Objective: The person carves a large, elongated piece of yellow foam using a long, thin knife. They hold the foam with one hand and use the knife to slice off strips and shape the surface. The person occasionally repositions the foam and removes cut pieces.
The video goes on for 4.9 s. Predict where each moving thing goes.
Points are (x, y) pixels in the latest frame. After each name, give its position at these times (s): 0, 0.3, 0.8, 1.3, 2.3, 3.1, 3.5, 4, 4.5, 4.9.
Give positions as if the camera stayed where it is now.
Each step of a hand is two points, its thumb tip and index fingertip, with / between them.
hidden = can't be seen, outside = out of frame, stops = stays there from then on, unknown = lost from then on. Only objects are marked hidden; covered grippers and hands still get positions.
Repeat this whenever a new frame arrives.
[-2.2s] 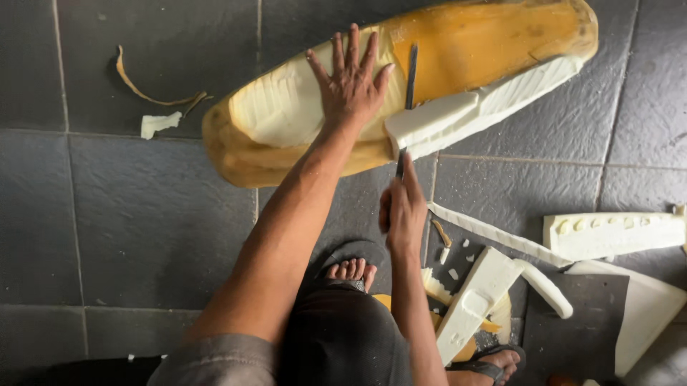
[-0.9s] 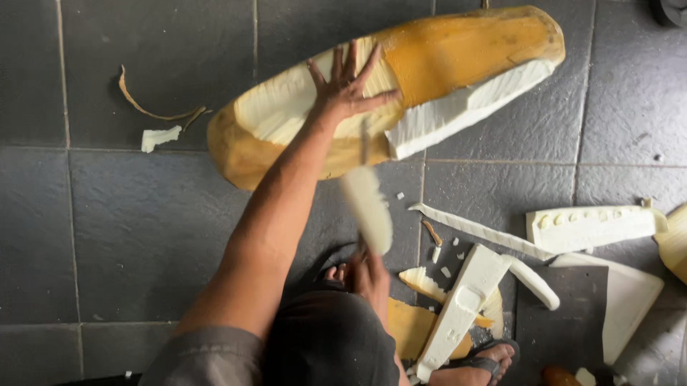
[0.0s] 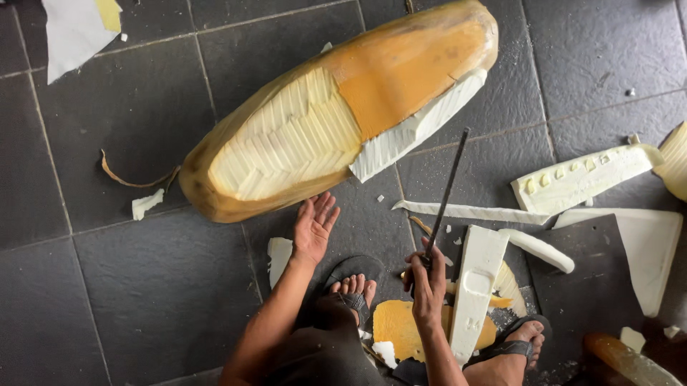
large yellow foam seat: (341, 113) (340, 107) (370, 135) (398, 123) (393, 135) (396, 131) (396, 131) (399, 126) (399, 123) (409, 121)
long thin knife: (445, 198) (435, 189) (445, 153) (476, 104) (447, 146) (446, 122) (452, 111) (448, 160) (450, 155) (452, 150)
left hand: (308, 209)/(320, 202) (273, 187)/(274, 188) (299, 187)/(284, 162) (395, 250)/(391, 210) (440, 145)/(446, 115) (435, 145)/(443, 116) (435, 145)/(443, 115) (439, 143)/(443, 116) (438, 145)/(440, 116) (441, 149)/(453, 127)
right hand: (420, 265)/(423, 246) (412, 247)/(415, 231) (408, 194)/(417, 184) (458, 147)/(462, 134) (450, 214)/(451, 191) (441, 185)/(442, 165) (449, 178)/(444, 161) (456, 214)/(450, 198) (455, 202)/(451, 180) (456, 202)/(453, 180)

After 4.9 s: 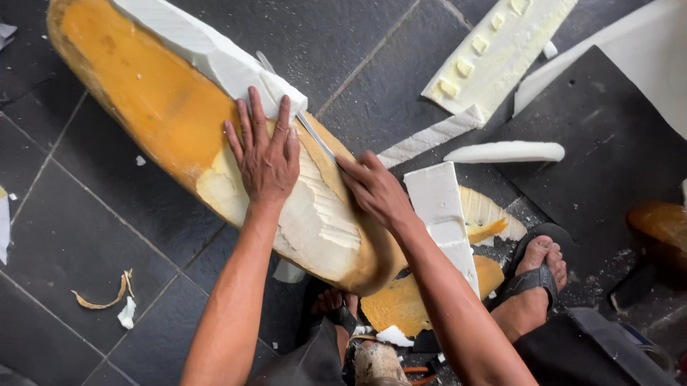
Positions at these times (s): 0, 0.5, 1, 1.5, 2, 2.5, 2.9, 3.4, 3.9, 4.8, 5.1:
large yellow foam seat: (231, 134) (229, 134) (229, 145) (223, 161) (194, 177) (223, 170) (222, 169) (222, 169) (227, 176) (148, 219) (142, 225)
long thin knife: (309, 127) (307, 116) (335, 145) (313, 111) (290, 194) (287, 130) (255, 105) (276, 142) (319, 198) (201, 182) (190, 204)
left hand: (293, 135)/(289, 103) (292, 137)/(287, 104) (297, 142)/(285, 107) (250, 184)/(221, 159) (231, 208)/(196, 177) (231, 204)/(203, 180) (230, 203)/(204, 179) (229, 206)/(203, 182) (232, 202)/(203, 180) (260, 285)/(205, 252) (248, 286)/(197, 254)
right hand: (350, 181)/(336, 156) (340, 167)/(329, 142) (367, 198)/(368, 179) (333, 179)/(331, 154) (293, 250)/(298, 224) (331, 197)/(323, 174) (313, 170)/(304, 142) (328, 209)/(319, 182) (355, 248)/(348, 222) (239, 250)/(243, 211) (255, 246)/(246, 203)

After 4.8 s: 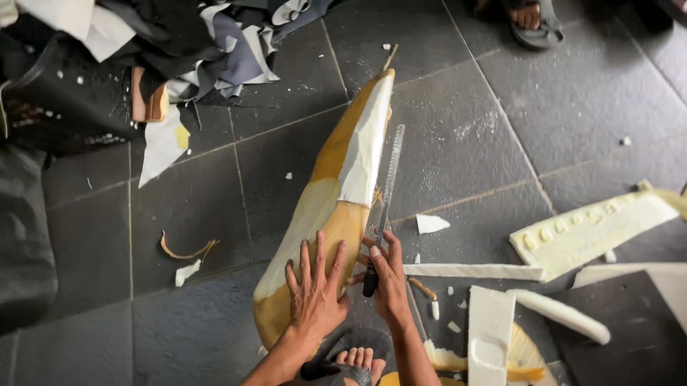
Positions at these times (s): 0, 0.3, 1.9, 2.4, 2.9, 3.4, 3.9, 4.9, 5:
large yellow foam seat: (327, 209) (315, 211) hidden hidden (338, 272) (348, 246) (366, 234) (326, 245) (328, 243)
long thin knife: (388, 204) (365, 213) hidden (449, 289) (449, 301) stops

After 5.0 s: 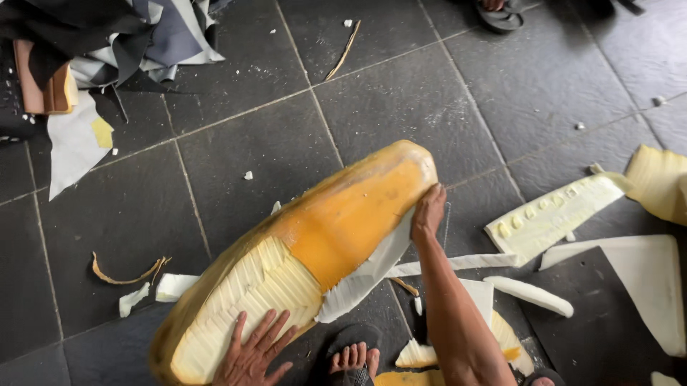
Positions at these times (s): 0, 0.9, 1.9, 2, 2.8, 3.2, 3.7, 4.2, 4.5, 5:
large yellow foam seat: (301, 259) (382, 216) (311, 174) (317, 171) (297, 187) (309, 178) (294, 174) (297, 186) stops
pale yellow foam slab with bumps: (553, 217) (553, 217) (553, 217) (553, 217) (553, 217) (553, 217) (553, 217) (553, 217) (553, 217) (579, 221)
left hand: (293, 370)/(299, 330) (303, 208)/(290, 179) (267, 231)/(254, 223) (272, 244)/(263, 239) (305, 265)/(305, 239) (320, 262)/(318, 238) (303, 262)/(290, 237) (417, 318)/(445, 306) outside/(411, 383) (397, 318)/(415, 293)
right hand: (442, 193)/(440, 191) (440, 352)/(456, 348) (349, 331)/(360, 297) (374, 343)/(385, 306) (357, 186)/(366, 171) (444, 207)/(415, 212) (559, 256)/(567, 242) (459, 295)/(420, 269) (539, 230)/(518, 225) (605, 205)/(587, 200)

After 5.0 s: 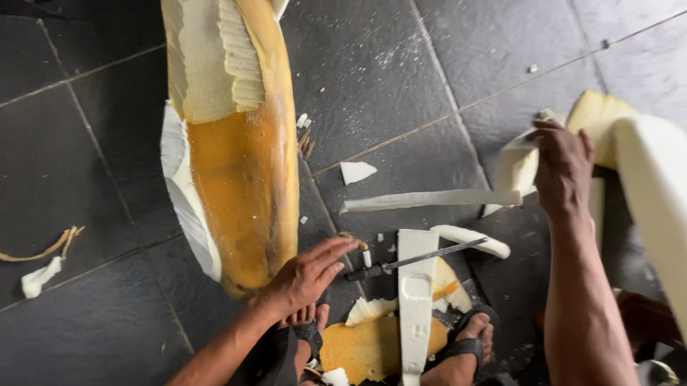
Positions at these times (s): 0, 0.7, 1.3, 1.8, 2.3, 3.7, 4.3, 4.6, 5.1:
large yellow foam seat: (231, 134) (231, 134) (231, 134) (231, 134) (231, 134) (237, 134) (241, 133) (248, 139) (245, 142)
pale yellow foam slab with bumps: (521, 166) (432, 308) (360, 317) (359, 315) (361, 257) (324, 145) (326, 149) (329, 154) (321, 149)
left hand: (340, 275)/(358, 249) (420, 301)/(424, 224) (361, 260)/(363, 271) (328, 306)/(315, 318) (314, 274)/(333, 228) (197, 189)/(167, 164) (205, 194)/(175, 169) (210, 192)/(179, 168) (201, 190)/(173, 167)
right hand: (546, 149)/(531, 145) (467, 226)/(459, 208) (369, 271)/(362, 292) (369, 303)/(384, 301) (369, 264)/(385, 230) (334, 148)/(341, 128) (336, 151)/(346, 134) (339, 152)/(349, 132) (329, 153)/(337, 131)

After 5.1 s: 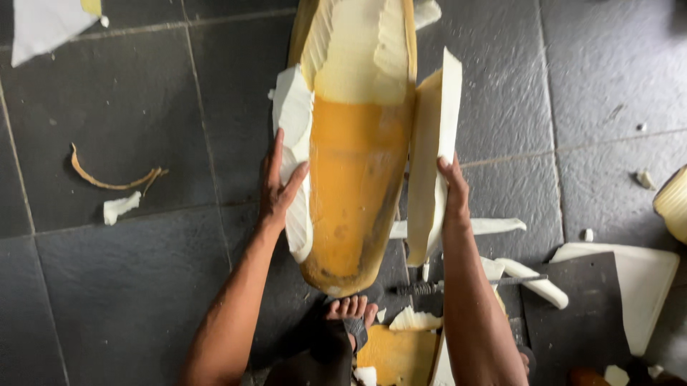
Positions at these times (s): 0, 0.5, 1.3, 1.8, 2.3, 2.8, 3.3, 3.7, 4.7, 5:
large yellow foam seat: (349, 129) (349, 130) (348, 128) (349, 132) (351, 139) (347, 144) (348, 149) (342, 144) (347, 164) (347, 160)
pale yellow foam slab with bumps: (434, 159) (432, 153) (430, 159) (425, 157) (423, 156) (418, 152) (414, 153) (399, 179) (404, 234) (396, 230)
left hand: (307, 168)/(284, 138) (305, 167)/(281, 135) (305, 166)/(281, 135) (306, 167)/(281, 135) (312, 168)/(286, 137) (301, 167)/(278, 137) (301, 169)/(278, 139) (289, 183)/(272, 149) (282, 223)/(268, 183) (285, 223)/(274, 183)
right hand: (440, 165)/(445, 143) (438, 165)/(448, 143) (434, 164)/(444, 143) (423, 167)/(438, 141) (399, 231)/(436, 197) (393, 269)/(398, 236) (385, 281)/(402, 244) (443, 231)/(450, 215) (461, 167)/(438, 178) (444, 146)/(430, 141)

